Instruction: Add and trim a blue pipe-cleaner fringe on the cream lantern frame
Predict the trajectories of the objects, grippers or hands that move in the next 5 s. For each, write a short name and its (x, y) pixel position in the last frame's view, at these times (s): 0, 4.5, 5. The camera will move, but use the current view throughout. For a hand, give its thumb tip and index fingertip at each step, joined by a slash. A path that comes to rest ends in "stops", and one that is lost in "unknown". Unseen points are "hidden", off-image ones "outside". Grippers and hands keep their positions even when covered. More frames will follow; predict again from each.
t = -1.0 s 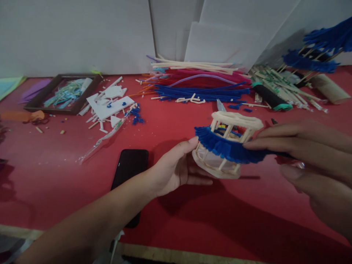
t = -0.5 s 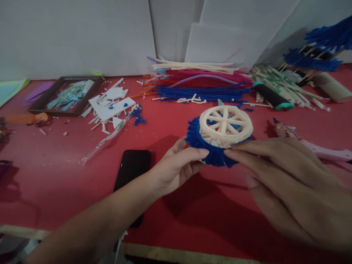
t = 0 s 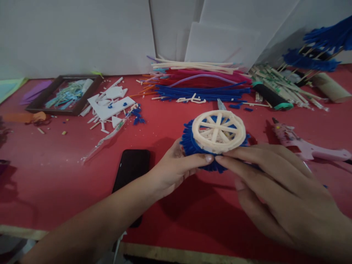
left hand: (228, 157)/(215, 140) (222, 167)/(205, 138) (221, 167)/(204, 137)

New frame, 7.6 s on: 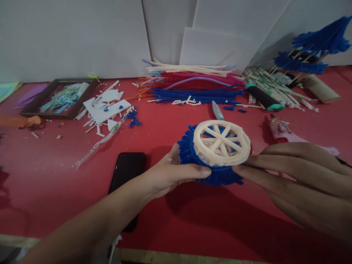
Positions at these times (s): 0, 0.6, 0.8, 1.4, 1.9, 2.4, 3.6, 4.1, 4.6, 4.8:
cream lantern frame with blue fringe: (217, 150) (214, 149) (213, 144) (217, 147) (218, 148) (212, 146) (199, 138) (198, 137) (202, 140) (203, 141)
pink hot glue gun: (291, 138) (291, 138) (291, 138) (291, 138) (291, 138) (291, 138) (291, 138) (280, 148) hidden hidden
long blue pipe cleaner: hidden (269, 171) (265, 169) (262, 171) (258, 177) hidden (263, 204) (254, 196) (257, 205) (256, 205)
left hand: (217, 173)/(205, 142) (219, 173)/(207, 144) (216, 167)/(200, 141) (217, 169)/(195, 138) (224, 173)/(204, 142) (215, 166)/(189, 139) (207, 157)/(190, 134) (210, 154)/(192, 133) (208, 157)/(191, 138) (208, 158)/(191, 138)
right hand: (261, 173)/(236, 172) (257, 167)/(236, 171) (244, 165)/(227, 167) (247, 164)/(227, 170) (238, 165)/(225, 174) (233, 171)/(219, 173) (293, 145)/(291, 137) unknown

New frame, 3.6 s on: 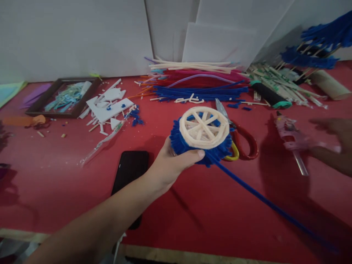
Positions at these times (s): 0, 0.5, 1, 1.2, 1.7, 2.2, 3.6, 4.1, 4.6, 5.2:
cream lantern frame with blue fringe: (202, 136) (202, 135) (206, 138) (207, 139) (210, 141) (212, 143) (210, 142) (204, 136) (205, 136) (213, 142)
pink hot glue gun: (299, 139) (295, 149) (287, 173) (281, 174) (280, 174) (280, 174) hidden hidden (296, 140) (296, 140)
long blue pipe cleaner: (269, 203) (261, 195) (263, 204) (262, 204) (261, 209) (260, 211) (259, 211) (272, 202) (264, 194) (234, 175)
left hand: (211, 155)/(193, 132) (215, 152)/(195, 131) (213, 156)/(194, 136) (212, 156)/(195, 136) (214, 161)/(196, 134) (214, 160)/(196, 137) (215, 166)/(197, 139) (211, 153)/(194, 136) (211, 153)/(187, 133) (216, 160)/(191, 137)

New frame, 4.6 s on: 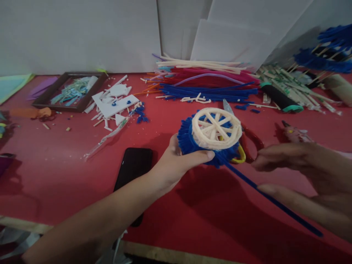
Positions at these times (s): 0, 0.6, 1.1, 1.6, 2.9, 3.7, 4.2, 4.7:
cream lantern frame with blue fringe: (212, 136) (219, 143) (223, 146) (229, 151) (221, 143) (216, 141) (211, 137) (213, 142)
pink hot glue gun: (300, 136) (300, 136) (300, 136) (300, 136) (300, 136) (300, 136) (316, 150) hidden
long blue pipe cleaner: (272, 199) (241, 178) (245, 169) (278, 170) (272, 179) (271, 172) (267, 165) (269, 173)
left hand: (218, 154)/(192, 132) (222, 161)/(196, 137) (225, 165)/(198, 138) (234, 171)/(216, 146) (234, 176)/(207, 129) (230, 170)/(210, 130) (225, 159)/(208, 125) (228, 167)/(207, 131)
right hand: (269, 182)/(259, 159) (267, 185)/(243, 178) unknown

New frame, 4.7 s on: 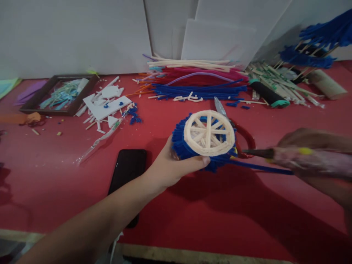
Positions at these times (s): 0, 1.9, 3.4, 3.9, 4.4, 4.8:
cream lantern frame with blue fringe: (205, 140) (216, 146) (217, 145) (211, 138) (211, 138) (215, 144)
long blue pipe cleaner: (257, 167) (265, 184) (266, 182) (269, 175) (263, 172) (238, 162)
left hand: (219, 164)/(200, 130) (221, 173)/(203, 137) (223, 176)/(209, 138) (218, 159)/(204, 134) (219, 163)/(204, 133) (224, 172)/(210, 139)
right hand: (294, 167)/(282, 158) (288, 164)/(288, 177) unknown

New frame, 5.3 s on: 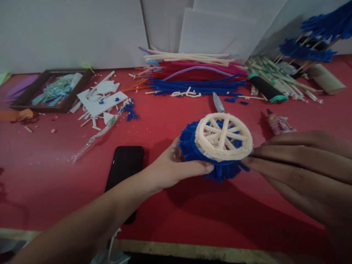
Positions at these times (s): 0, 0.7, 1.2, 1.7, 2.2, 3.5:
cream lantern frame with blue fringe: (218, 145) (219, 142) (215, 141) (219, 141) (220, 142) (206, 134)
long blue pipe cleaner: (242, 163) (270, 167) (258, 171) (263, 168) (261, 173) (248, 166)
left hand: (223, 176)/(211, 142) (223, 171)/(210, 135) (219, 169)/(197, 134) (218, 167)/(198, 135) (219, 161)/(187, 130) (209, 153)/(188, 128)
right hand: (276, 177)/(254, 164) (251, 170)/(231, 169) (238, 169)/(226, 168) (244, 165)/(230, 163) (240, 166)/(226, 171) unknown

